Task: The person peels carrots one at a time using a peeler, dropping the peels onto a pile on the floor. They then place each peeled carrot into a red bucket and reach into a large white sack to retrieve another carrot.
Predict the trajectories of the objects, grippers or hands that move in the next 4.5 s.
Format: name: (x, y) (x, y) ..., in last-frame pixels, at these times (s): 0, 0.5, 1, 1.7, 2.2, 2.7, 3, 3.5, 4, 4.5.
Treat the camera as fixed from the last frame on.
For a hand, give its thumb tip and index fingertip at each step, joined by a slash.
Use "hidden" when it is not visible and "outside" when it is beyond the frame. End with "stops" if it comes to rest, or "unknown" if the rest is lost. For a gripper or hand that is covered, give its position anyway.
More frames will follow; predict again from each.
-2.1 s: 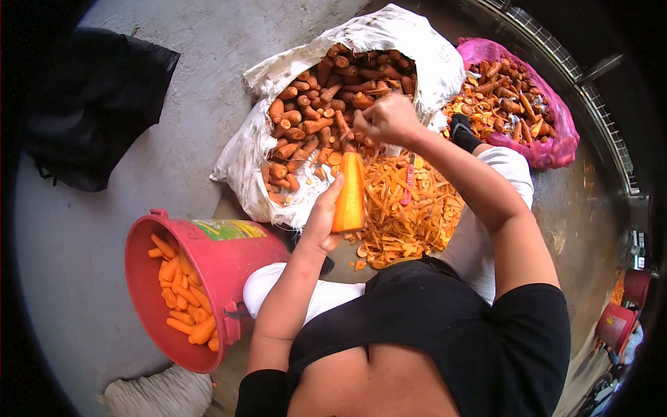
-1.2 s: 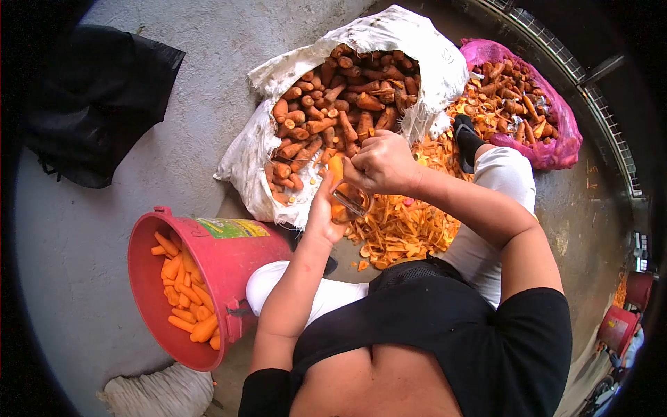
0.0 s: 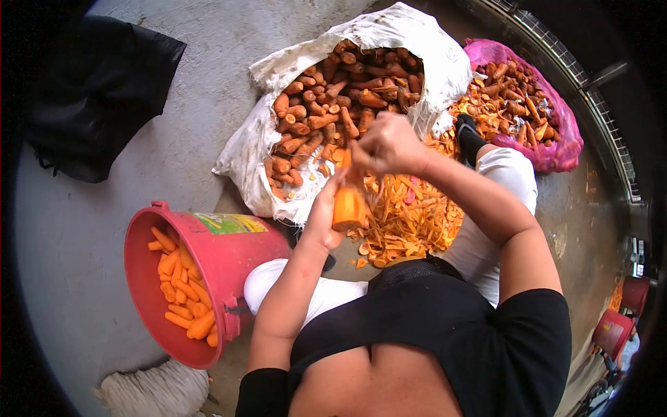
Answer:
large carrot: (348, 198) (341, 180) (345, 192) (344, 181) (346, 183) (355, 192) (351, 192) (343, 187) (362, 198) (355, 193)
metal peeler: (366, 186) (365, 136) (358, 201) (373, 133) (367, 190) (371, 146) (388, 116) (385, 149) (375, 145) (371, 156)
left hand: (336, 172)/(360, 176) (323, 163)/(350, 164) (330, 170)/(350, 168) (325, 165)/(356, 166) (331, 166)/(353, 162) (341, 175)/(364, 176) (335, 173)/(370, 174) (328, 172)/(364, 168) (346, 180)/(373, 188) (340, 175)/(371, 175)
right hand: (356, 146)/(372, 156) (368, 103)/(382, 123) (347, 161)/(367, 168) (371, 100)/(384, 117) (358, 154)/(376, 159) (372, 112)/(385, 126) (393, 94)/(405, 105) (377, 113)/(384, 132) (373, 113)/(391, 127) (366, 124)/(374, 136)

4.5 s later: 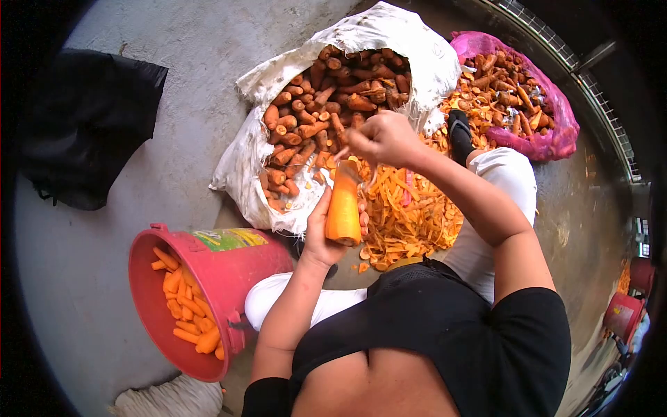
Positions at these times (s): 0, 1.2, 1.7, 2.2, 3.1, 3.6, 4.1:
large carrot: (344, 205) (332, 200) (332, 199) (315, 195) (330, 224) (353, 244) (338, 226)
metal peeler: (356, 167) (392, 141) (404, 175) (425, 168) (391, 171) (367, 155) (390, 183)
red-handled knife: (409, 182) (409, 182) (411, 199) (416, 210) (387, 243) (306, 264) (329, 287)
left hand: (328, 188)/(359, 185) (311, 187)/(338, 178) (321, 186)/(325, 185) (330, 191)/(307, 190) (305, 230)/(311, 213) (355, 268)/(366, 241) (346, 242)/(329, 220)
right hand: (349, 135)/(359, 146) (394, 139)/(412, 148) (407, 185)/(415, 183) (424, 178)/(429, 170) (395, 186)/(395, 162) (355, 175)/(351, 168) (375, 192)/(371, 167)

